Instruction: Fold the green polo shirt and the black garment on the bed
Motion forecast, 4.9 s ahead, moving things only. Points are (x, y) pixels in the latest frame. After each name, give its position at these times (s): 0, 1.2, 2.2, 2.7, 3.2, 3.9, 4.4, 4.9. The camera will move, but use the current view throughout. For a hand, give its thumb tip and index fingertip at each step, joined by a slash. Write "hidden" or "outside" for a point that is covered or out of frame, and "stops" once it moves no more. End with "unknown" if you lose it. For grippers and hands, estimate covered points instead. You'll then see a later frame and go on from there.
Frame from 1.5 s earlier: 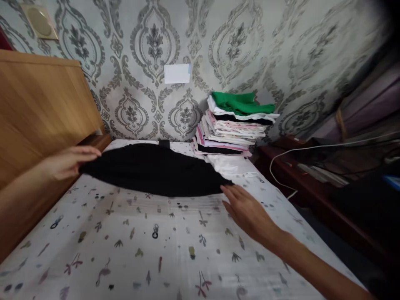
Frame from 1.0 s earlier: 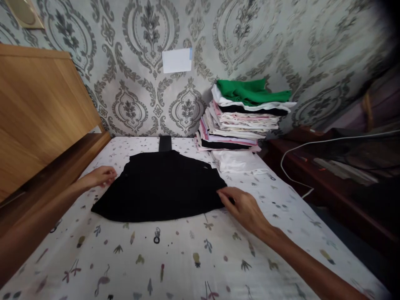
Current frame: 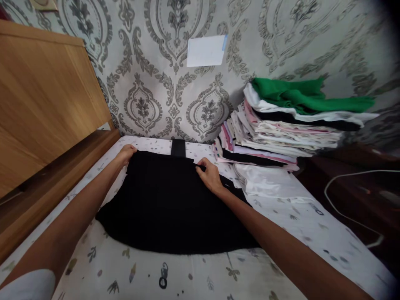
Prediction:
black garment: (170, 204) (174, 204) (170, 206) (169, 210) (167, 213) (162, 217) (172, 229) (171, 225)
left hand: (140, 146)/(139, 147) (139, 156)/(137, 154) (116, 207)/(113, 204) (105, 216)/(105, 214) (94, 220)/(100, 207) unknown
right hand: (198, 167)/(197, 166) (201, 166)/(196, 158) (136, 246)/(132, 251) (204, 242)/(203, 249) (220, 269)/(221, 279) (251, 242)/(258, 250) (250, 255)/(245, 253) (221, 211)/(213, 201)

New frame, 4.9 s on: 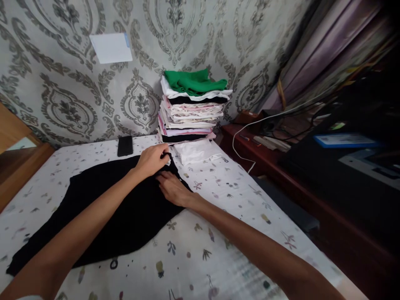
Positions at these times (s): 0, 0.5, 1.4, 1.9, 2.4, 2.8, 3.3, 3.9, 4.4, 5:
black garment: (116, 212) (118, 211) (120, 208) (114, 213) (119, 212) (120, 209) (122, 207) stops
left hand: (165, 155)/(167, 155) (135, 172)/(138, 170) (85, 171)/(84, 173) (56, 194)/(57, 198) (67, 200)/(67, 201) (64, 176)/(63, 178) (83, 169)/(83, 172) (83, 171)/(84, 172) (79, 165)/(81, 168) (90, 164)/(91, 164)
right hand: (161, 184)/(155, 179) (175, 173)/(174, 177) (147, 162)/(145, 162) (152, 178)/(149, 180) (155, 179)/(156, 180) (153, 162)/(153, 162) (144, 167)/(144, 161) (126, 169)/(126, 169) (146, 159)/(141, 151) (136, 157)/(132, 156)

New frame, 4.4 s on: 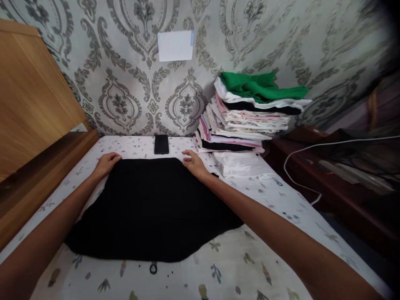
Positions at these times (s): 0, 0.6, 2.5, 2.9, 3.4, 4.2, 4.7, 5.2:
black garment: (156, 208) (158, 208) (158, 207) (157, 209) (158, 208) (159, 208) (168, 206) (167, 206)
left hand: (122, 156)/(122, 159) (131, 157)/(131, 157) (140, 157)/(140, 158) (174, 168)/(176, 167) (182, 162)/(187, 157) (208, 191)/(210, 188) (230, 217)/(227, 215) (222, 209)/(224, 203)
right hand: (184, 163)/(180, 153) (176, 159)/(172, 157) unknown

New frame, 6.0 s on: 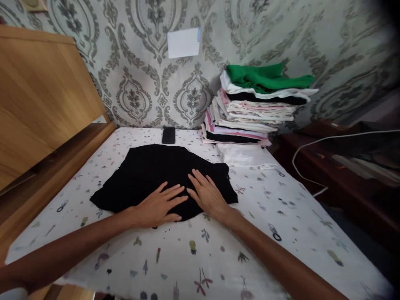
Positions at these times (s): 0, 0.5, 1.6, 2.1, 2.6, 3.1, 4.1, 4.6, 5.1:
black garment: (164, 179) (163, 182) (164, 187) stops
left hand: (179, 218)/(188, 198) (133, 166)/(137, 164) (139, 147)/(140, 145) (136, 145)/(136, 148) (135, 146)/(136, 148) (134, 145)/(135, 147) (166, 159)/(170, 158) (164, 162)/(172, 159) (167, 158)/(172, 155)
right hand: (189, 188)/(187, 175) (190, 187)/(188, 177) (179, 142)/(181, 145) (179, 150)/(180, 153) (178, 152)/(175, 149) (179, 152)/(176, 153) (180, 144)/(182, 153) (180, 148)/(183, 154) (177, 147)/(178, 146)

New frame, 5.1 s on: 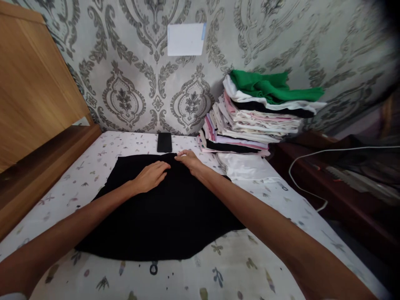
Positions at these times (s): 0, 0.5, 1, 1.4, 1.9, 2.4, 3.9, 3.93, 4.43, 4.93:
left hand: (165, 172)/(170, 169) (162, 161)/(164, 154) (166, 161)/(170, 160) (142, 162)/(145, 160) (126, 166)/(128, 167) (128, 176)/(128, 176) (160, 173)/(163, 165) (161, 176)/(164, 166) (129, 169)/(128, 158) (93, 255)/(106, 241)
right hand: (176, 157)/(176, 156) (178, 158)/(176, 147) (179, 162)/(173, 156) (181, 167)/(176, 167) (185, 172)/(180, 172) (181, 185)/(182, 188) (169, 177)/(162, 170) (170, 177)/(164, 167) (177, 182)/(177, 171) (199, 253)/(189, 248)

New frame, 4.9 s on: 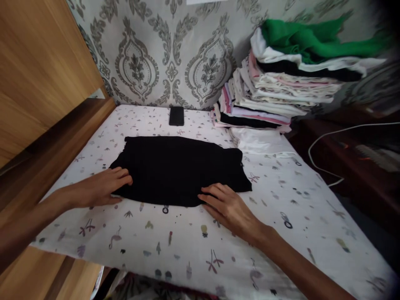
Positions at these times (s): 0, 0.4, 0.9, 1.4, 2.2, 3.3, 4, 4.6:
black garment: (175, 170) (176, 169) (175, 160) (176, 160) (174, 159) (175, 160) stops
left hand: (121, 196)/(130, 189) (117, 185)/(126, 187) (132, 160)/(131, 159) (131, 159)/(131, 158) (121, 164)/(126, 158) (123, 151)/(121, 152) (144, 147)/(143, 134) (193, 156)/(192, 143)
right hand: (205, 201)/(197, 198) (211, 196)/(202, 198) (206, 167)/(205, 171) (183, 170)/(187, 177) (183, 159)/(185, 154) (191, 160)/(188, 158) (216, 157)/(209, 154) (229, 161)/(229, 153)

